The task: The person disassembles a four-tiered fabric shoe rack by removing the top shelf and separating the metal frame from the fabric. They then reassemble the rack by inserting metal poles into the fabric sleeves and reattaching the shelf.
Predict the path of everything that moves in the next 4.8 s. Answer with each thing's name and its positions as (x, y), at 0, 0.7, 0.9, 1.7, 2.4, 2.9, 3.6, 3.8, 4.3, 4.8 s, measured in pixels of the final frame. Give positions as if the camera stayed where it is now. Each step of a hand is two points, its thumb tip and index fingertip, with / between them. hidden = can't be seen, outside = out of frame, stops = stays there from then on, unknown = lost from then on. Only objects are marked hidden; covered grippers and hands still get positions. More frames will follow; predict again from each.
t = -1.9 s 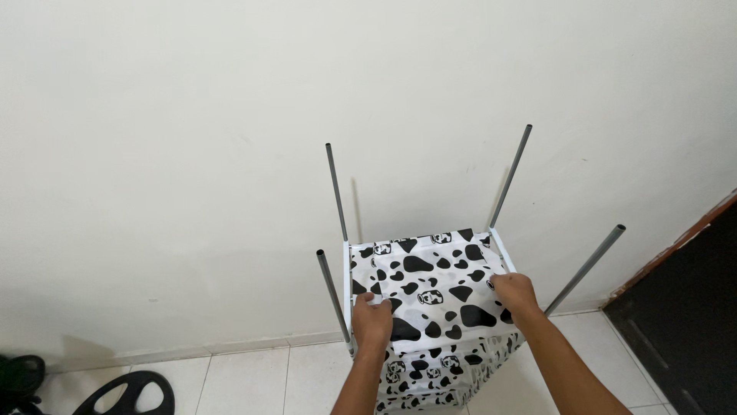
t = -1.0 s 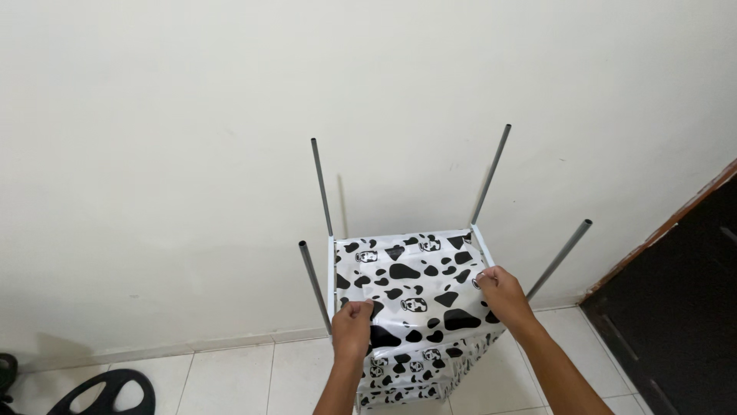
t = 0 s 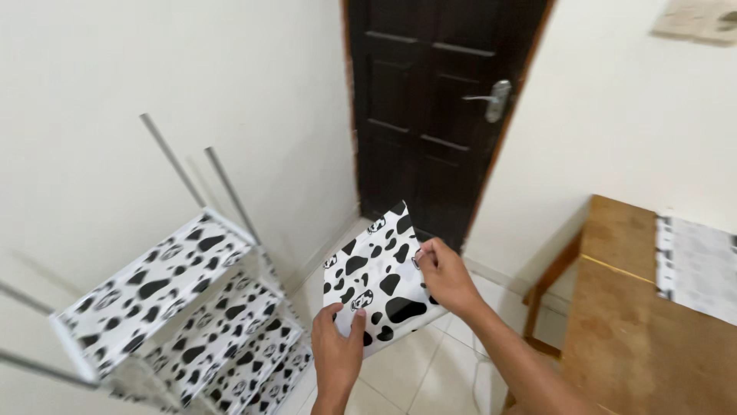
cow-print fabric sheet: (375, 280) (677, 298) (733, 297) (717, 255) outside (735, 282) (726, 281) (725, 279) outside outside
left hand: (364, 307)/(338, 297) (577, 326)/(581, 294) (636, 315)/(640, 294) (675, 247)/(669, 250) (650, 287)/(643, 278) (655, 272)/(645, 264) (648, 276)/(634, 267) (651, 275)/(637, 265) (648, 278)/(628, 266) (591, 298)/(586, 293)
right hand: (420, 247)/(419, 253) (680, 275)/(667, 275) (731, 274)/(717, 276) (696, 308)/(667, 295) outside outside outside outside outside (614, 294)/(627, 275)

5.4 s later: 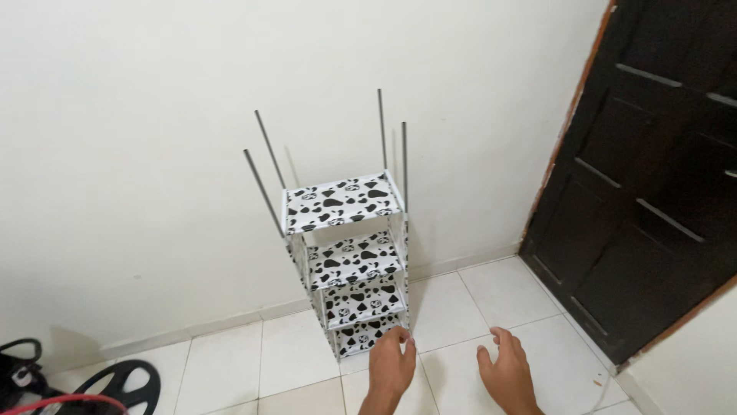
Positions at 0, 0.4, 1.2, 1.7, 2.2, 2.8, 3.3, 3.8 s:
gray metal pole: (265, 194) (265, 194) (265, 194) (265, 194) (265, 194) (218, 200) (220, 198) (215, 166)
left hand: (411, 341)/(406, 338) (317, 314)/(311, 312) (250, 240)/(227, 240) (249, 250)/(243, 249) (250, 248)/(248, 248) (247, 248)/(245, 250) (250, 249)/(245, 250) (250, 249)/(245, 244)
right hand: (482, 349)/(494, 329) (397, 299)/(408, 279) (376, 197)/(387, 185) (364, 193)/(378, 188) (247, 213)/(251, 210) (224, 218)/(235, 225) (225, 218)/(236, 225) (222, 190)/(235, 200)

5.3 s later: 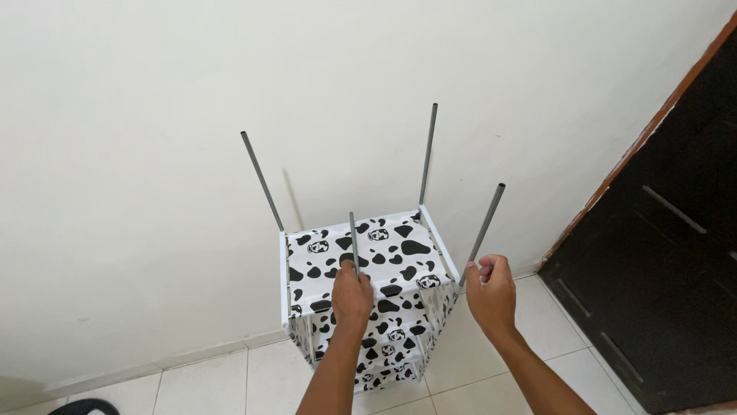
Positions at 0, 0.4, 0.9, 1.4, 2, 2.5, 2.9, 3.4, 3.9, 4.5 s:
gray metal pole: (356, 265) (358, 263) (359, 265) (375, 266) stops
gray metal pole: (481, 234) (477, 237) (479, 236) (487, 240) (488, 243) (486, 244) (481, 245) (484, 241) (476, 216) (401, 254)
left hand: (360, 272)/(353, 266) (360, 277)/(352, 272) (372, 277)/(357, 272) (471, 298)/(460, 279) (470, 297)/(462, 291) (468, 298)/(458, 286) (466, 298)/(457, 285) (467, 299)/(458, 287) (459, 297)/(448, 283) (406, 283)/(406, 289)
right hand: (470, 264)/(480, 263) (462, 262)/(472, 257) (465, 258)/(471, 260) (502, 223)/(478, 237) (509, 211)/(489, 246) (510, 208)/(493, 243) (503, 209)/(487, 243) (505, 208)/(488, 242) (494, 175)/(477, 202) (398, 225)/(395, 228)

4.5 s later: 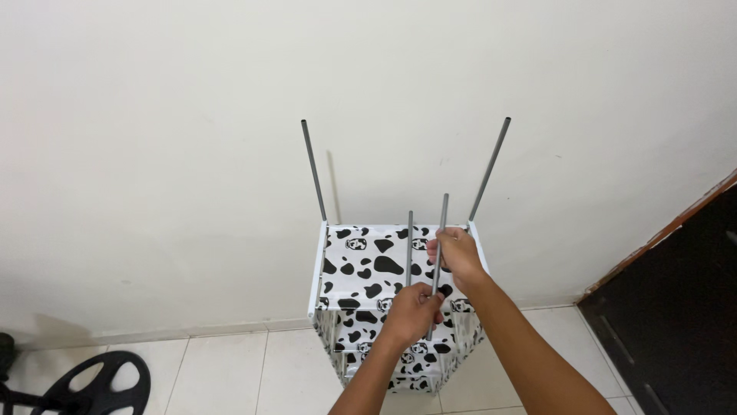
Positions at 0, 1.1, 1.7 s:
gray metal pole: (409, 267) (376, 267) (390, 269)
gray metal pole: (438, 265) (391, 275) (397, 280)
left hand: (439, 296)/(438, 302) (387, 289)/(381, 278) (398, 277)/(383, 269)
right hand: (438, 234)/(434, 237) (391, 271)/(396, 265) (407, 270)/(414, 267)

